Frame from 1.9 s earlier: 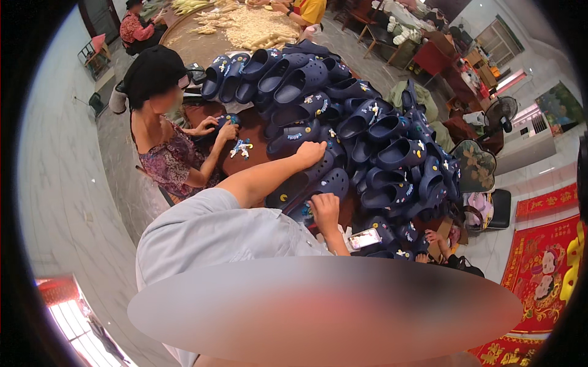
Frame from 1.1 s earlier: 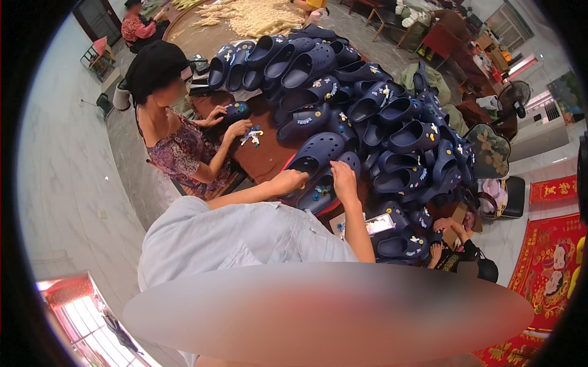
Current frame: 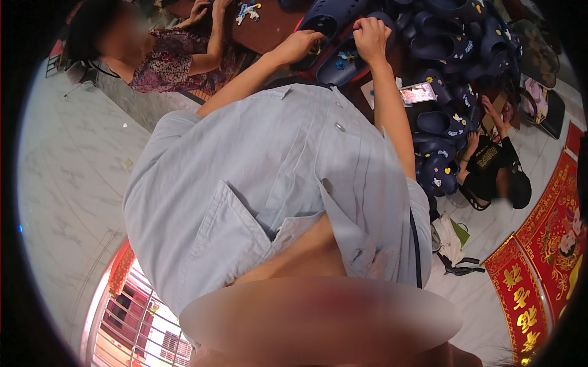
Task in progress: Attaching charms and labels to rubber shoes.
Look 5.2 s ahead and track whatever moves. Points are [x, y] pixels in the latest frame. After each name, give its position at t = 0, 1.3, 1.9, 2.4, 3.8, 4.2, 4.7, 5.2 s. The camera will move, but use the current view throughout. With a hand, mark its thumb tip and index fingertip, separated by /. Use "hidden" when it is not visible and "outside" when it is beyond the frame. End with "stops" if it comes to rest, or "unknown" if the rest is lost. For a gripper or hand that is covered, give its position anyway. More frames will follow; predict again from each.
left hand: [313, 46]/[324, 40] [315, 51]/[316, 46] [311, 42]/[316, 36] [308, 54]/[314, 48] [308, 25]/[312, 16] [301, 36]/[305, 16] [300, 40]/[307, 16] [303, 35]/[307, 15]
right hand: [356, 30]/[356, 27] [337, 42]/[338, 39] [379, 45]/[380, 44] [386, 64]/[388, 62] [354, 61]/[354, 54] [345, 68]/[345, 61] [341, 60]/[343, 57] [345, 56]/[344, 48]

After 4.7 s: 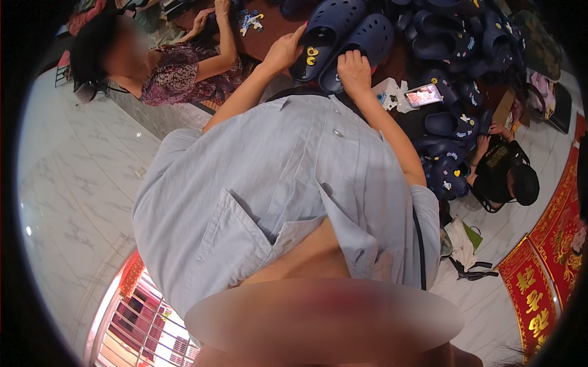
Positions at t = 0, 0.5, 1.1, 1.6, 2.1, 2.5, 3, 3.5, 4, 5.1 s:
light blue lettering charm: [345, 67] [347, 66] [390, 33] stops
yellow heart charm: [312, 51] [312, 51] [312, 51] [312, 51] [312, 51] [312, 51] hidden hidden hidden outside
left hand: [302, 49]/[307, 25] [305, 43]/[307, 23] [350, 47]/[359, 28] [346, 47]/[356, 32] [345, 46]/[354, 32] [310, 32]/[312, 19] [313, 57]/[317, 49] [313, 57]/[317, 50] [316, 52]/[313, 49] [352, 1]/outside
right hand: [344, 66]/[345, 63] [347, 62]/[345, 55] [392, 34]/[397, 30] [385, 38]/[390, 36] [385, 39]/[388, 39] [402, 64]/[401, 62] [391, 57]/[391, 53] [375, 52]/[378, 46] [353, 49]/[357, 36] [359, 50]/[358, 36]

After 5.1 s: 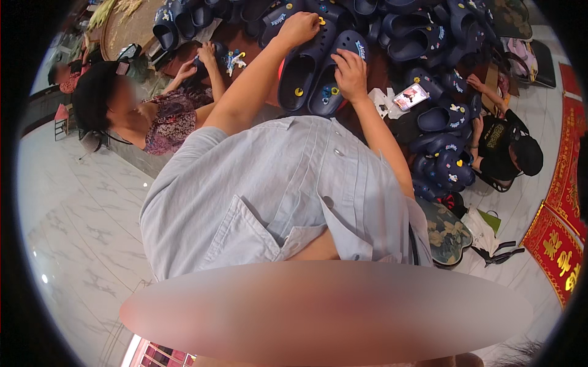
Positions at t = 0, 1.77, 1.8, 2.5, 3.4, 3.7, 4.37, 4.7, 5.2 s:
left hand: [320, 24]/[317, 20] [315, 23]/[308, 20] [316, 23]/[308, 19] [315, 25]/[302, 13] [322, 22]/[320, 16] [324, 27]/[319, 26] [315, 27]/[315, 27] [312, 28]/[316, 26] [300, 31]/[306, 21]

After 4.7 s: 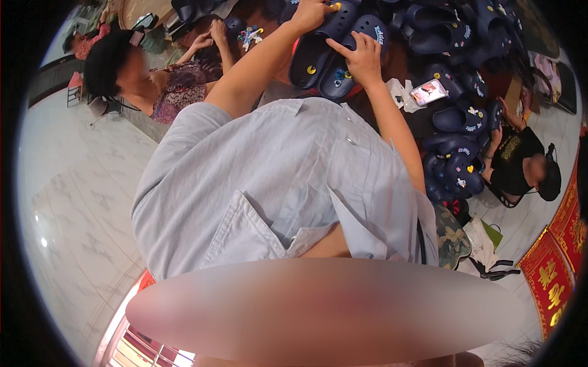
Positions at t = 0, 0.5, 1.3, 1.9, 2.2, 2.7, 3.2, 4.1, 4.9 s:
round yellow charm: [311, 70] [311, 70] [308, 43] [317, 18] [315, 18] [314, 18] [310, 20] hidden [311, 18]
left hand: [333, 10]/[337, 8] [320, 12]/[327, 2] [311, 44]/[308, 38] [318, 18]/[317, 19] [317, 18]/[316, 19] [318, 21]/[315, 21] [311, 24]/[308, 21] [297, 57]/[295, 51] [304, 70]/[298, 60]
right hand: [352, 50]/[328, 42] [354, 52]/[330, 41] [354, 53]/[332, 41] [357, 53]/[335, 39] [355, 51]/[332, 38] [355, 54]/[332, 41] [349, 52]/[327, 41] [351, 53]/[331, 40] [353, 52]/[345, 33]

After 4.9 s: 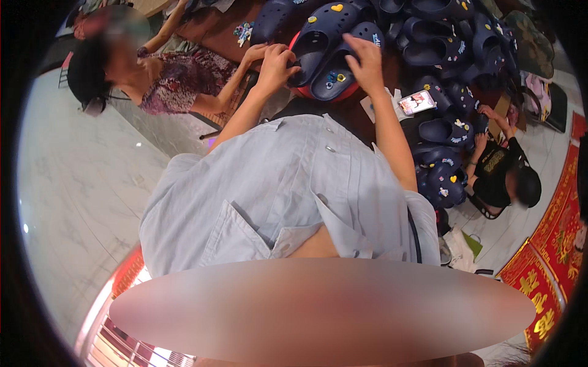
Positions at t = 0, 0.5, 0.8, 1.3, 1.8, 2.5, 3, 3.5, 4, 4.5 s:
small dark blue charm: [296, 72] [318, 52] [318, 57] [363, 27] [348, 22] [348, 25] [350, 23] hidden hidden hidden
left hand: [298, 71]/[293, 61] [319, 66]/[320, 54] [322, 70]/[322, 54] [324, 38]/[325, 21] [315, 39]/[324, 26] stops
right hand: [349, 59]/[345, 39] [330, 65]/[333, 58] [327, 67]/[329, 63] [367, 29]/[368, 27] [352, 28]/[351, 24] [353, 30]/[347, 26] [352, 28]/[351, 24] [350, 24]/[351, 22] [345, 27]/[347, 27] [341, 28]/[343, 26]

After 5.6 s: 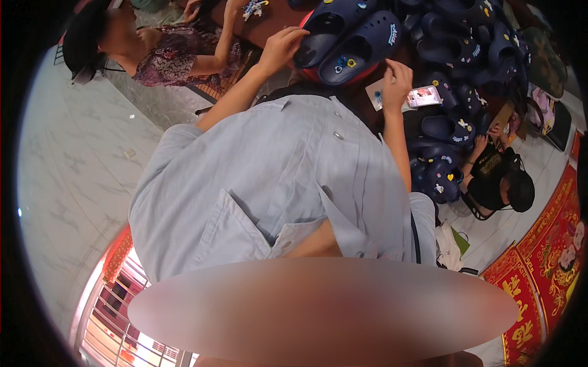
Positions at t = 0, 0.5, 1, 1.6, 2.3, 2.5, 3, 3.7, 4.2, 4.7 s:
round blue charm: [342, 61] [371, 42] [398, 26] [384, 19] [378, 21] stops
yellow-rimmed dark charm: [351, 62] [351, 62] [351, 62] [351, 62] [351, 62] [356, 60] [366, 55] [380, 50] stops
left hand: [301, 41]/[309, 32] [317, 49]/[327, 42] [345, 52]/[356, 47] [343, 52]/[355, 46] [342, 51]/[353, 45] [343, 51]/[353, 44] [339, 53]/[351, 45] stops
right hand: [390, 69]/[388, 61] [347, 64]/[347, 61] [397, 29]/[400, 27] [384, 26]/[382, 23] [389, 43]/[388, 37] [354, 65]/[352, 59] [348, 66]/[349, 62] [382, 52]/[381, 48] [384, 50]/[386, 51] [379, 61]/[380, 50]

